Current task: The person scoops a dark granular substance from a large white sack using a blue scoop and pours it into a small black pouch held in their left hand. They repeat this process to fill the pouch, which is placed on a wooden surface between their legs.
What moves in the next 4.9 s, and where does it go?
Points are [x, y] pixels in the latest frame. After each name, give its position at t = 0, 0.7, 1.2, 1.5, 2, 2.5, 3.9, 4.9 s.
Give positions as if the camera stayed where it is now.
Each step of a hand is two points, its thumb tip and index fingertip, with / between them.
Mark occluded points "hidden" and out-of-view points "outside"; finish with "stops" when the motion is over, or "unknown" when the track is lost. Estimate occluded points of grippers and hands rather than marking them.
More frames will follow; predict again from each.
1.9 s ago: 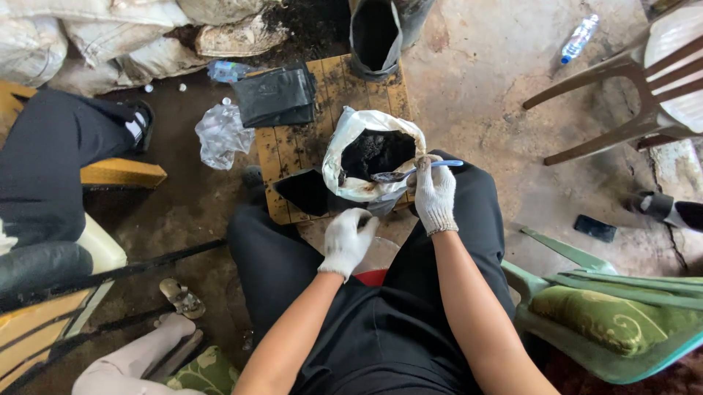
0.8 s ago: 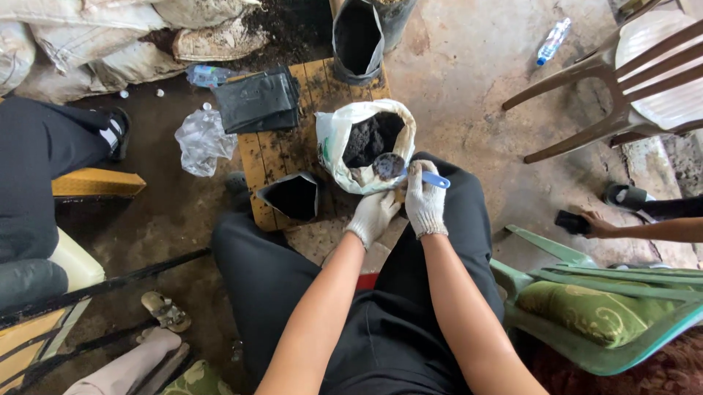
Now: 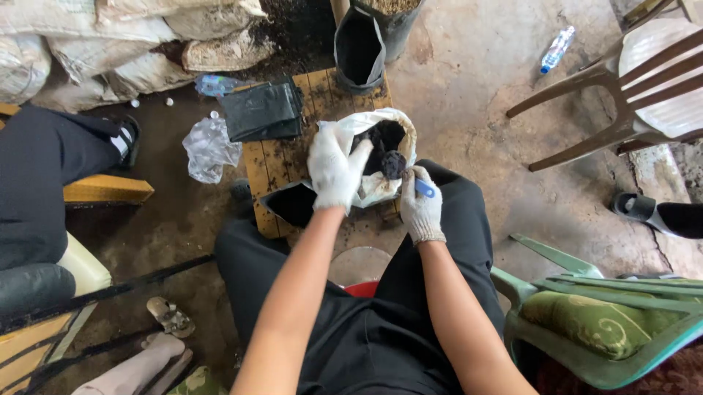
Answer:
blue plastic scoop: [404, 176] [428, 174] [409, 169] [419, 167] [427, 175] [431, 197] [366, 177] [381, 179]
white sack of dark soil: [373, 156] [384, 159] [372, 163] [378, 161] [391, 159] [379, 169] [368, 163] [368, 165]
left hand: [369, 146]/[345, 139] [345, 122]/[349, 121] [345, 159]/[323, 136] [346, 155]/[332, 151] [366, 132]/[358, 132] [368, 180]/[356, 155] [343, 174]/[330, 149] [382, 231]/[373, 210]
right hand: [411, 171]/[407, 174] [423, 173]/[422, 168] [401, 176]/[396, 171] [413, 172]/[412, 177] [419, 176]/[419, 187] [422, 172]/[414, 186] [375, 182]/[372, 183] [390, 180]/[390, 195]

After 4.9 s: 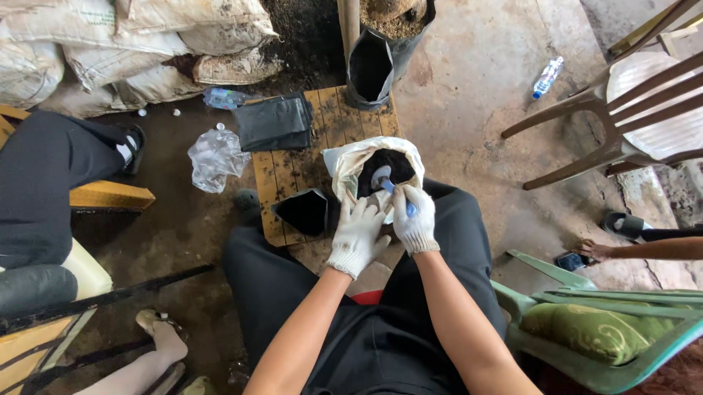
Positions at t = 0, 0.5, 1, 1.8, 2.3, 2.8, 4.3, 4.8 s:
left hand: [390, 238]/[381, 218] [340, 219]/[328, 200] [281, 213]/[249, 203] [290, 207]/[263, 202] [287, 207]/[261, 203] [287, 208]/[264, 204] [279, 208]/[259, 208] [280, 208]/[259, 208]
right hand: [399, 188]/[399, 203] [394, 187]/[391, 204] [386, 186]/[385, 203] [394, 177]/[387, 192] [401, 189]/[402, 178] [401, 190]/[394, 182] [400, 197]/[403, 193] [396, 195]/[400, 185]

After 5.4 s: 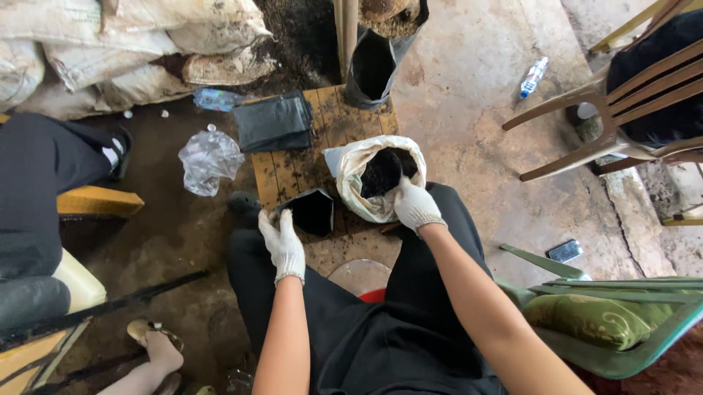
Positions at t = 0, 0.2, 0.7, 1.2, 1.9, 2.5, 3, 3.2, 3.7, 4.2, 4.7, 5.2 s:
blue plastic scoop: [401, 176] [397, 176] [390, 177] [390, 182] [403, 178] [403, 183] [404, 177] [397, 183] [394, 185] [379, 186] [386, 194] [375, 193]
right hand: [400, 193]/[402, 187] [399, 199]/[402, 193] [402, 197]/[398, 187] [406, 200]/[404, 195] [416, 194]/[418, 196] [411, 197]/[412, 195] [412, 193]/[410, 190] [404, 205]/[408, 199] [394, 212]/[399, 196] [383, 213]/[382, 200] [391, 207]/[389, 196] [386, 219]/[384, 200]

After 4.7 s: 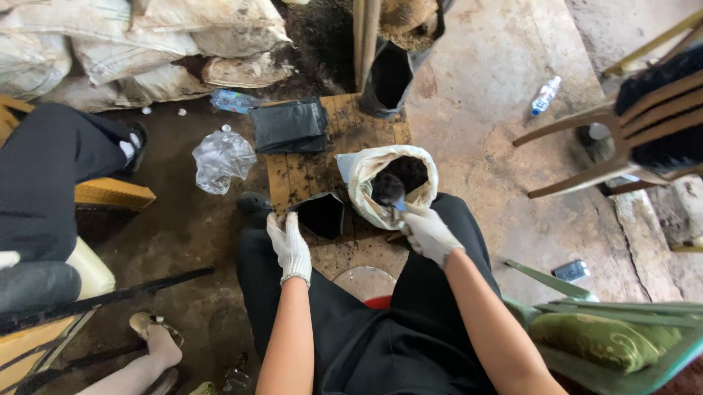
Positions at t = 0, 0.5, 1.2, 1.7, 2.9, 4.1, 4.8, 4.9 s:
blue plastic scoop: [397, 201] [387, 199] [335, 216] [413, 191] [370, 203] [333, 229] [337, 228] [341, 223]
left hand: [292, 209]/[272, 211] [288, 206]/[275, 206] [277, 210]/[269, 210] [274, 212]/[270, 210] [275, 211]/[269, 210] [277, 211]/[270, 211] [275, 214]/[271, 211] [274, 215]/[271, 211]
right hand: [402, 213]/[400, 203] [397, 225]/[395, 206] [359, 243]/[346, 218] [412, 210]/[415, 198] [378, 231]/[373, 216] [353, 247]/[343, 228] [348, 238]/[342, 225] [350, 233]/[344, 219]

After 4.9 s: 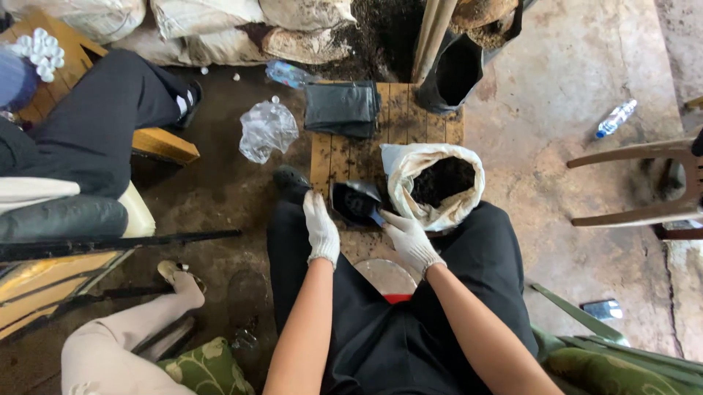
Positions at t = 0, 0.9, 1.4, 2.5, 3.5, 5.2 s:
blue plastic scoop: [373, 214] [365, 213] [417, 183] [444, 194] [367, 212] [369, 217]
right hand: [381, 226]/[377, 210] [377, 226]/[370, 213] [428, 213]/[429, 191] [447, 216]/[450, 203] [382, 241]/[373, 214] [378, 235]/[372, 213]

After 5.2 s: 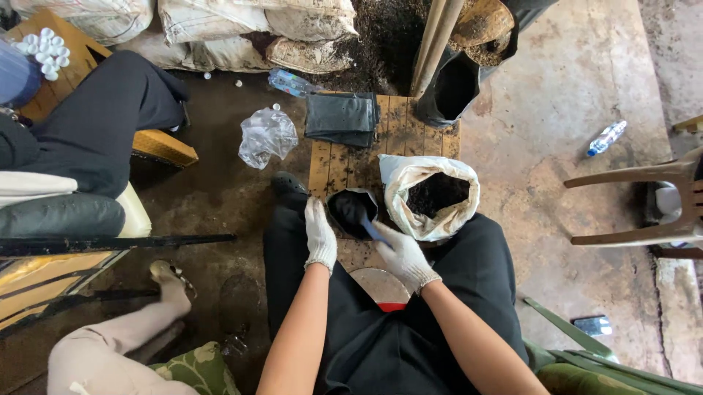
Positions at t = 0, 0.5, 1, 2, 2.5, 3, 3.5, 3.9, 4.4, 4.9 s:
left hand: [315, 200]/[313, 196] [347, 225]/[336, 201] [324, 207]/[326, 203] [329, 209]/[322, 210] [324, 211]/[320, 213] [324, 213]/[320, 215] [336, 214]/[326, 212] [328, 204]/[319, 206] [312, 212]/[308, 213] [311, 209]/[310, 211]
right hand: [376, 243]/[371, 221] [377, 248]/[372, 230] [379, 250]/[375, 231] [372, 240]/[368, 226] [374, 239]/[369, 225] [372, 241]/[369, 226] [378, 236]/[375, 223] [374, 245]/[372, 227] [388, 238]/[383, 232] [384, 230]/[379, 224]

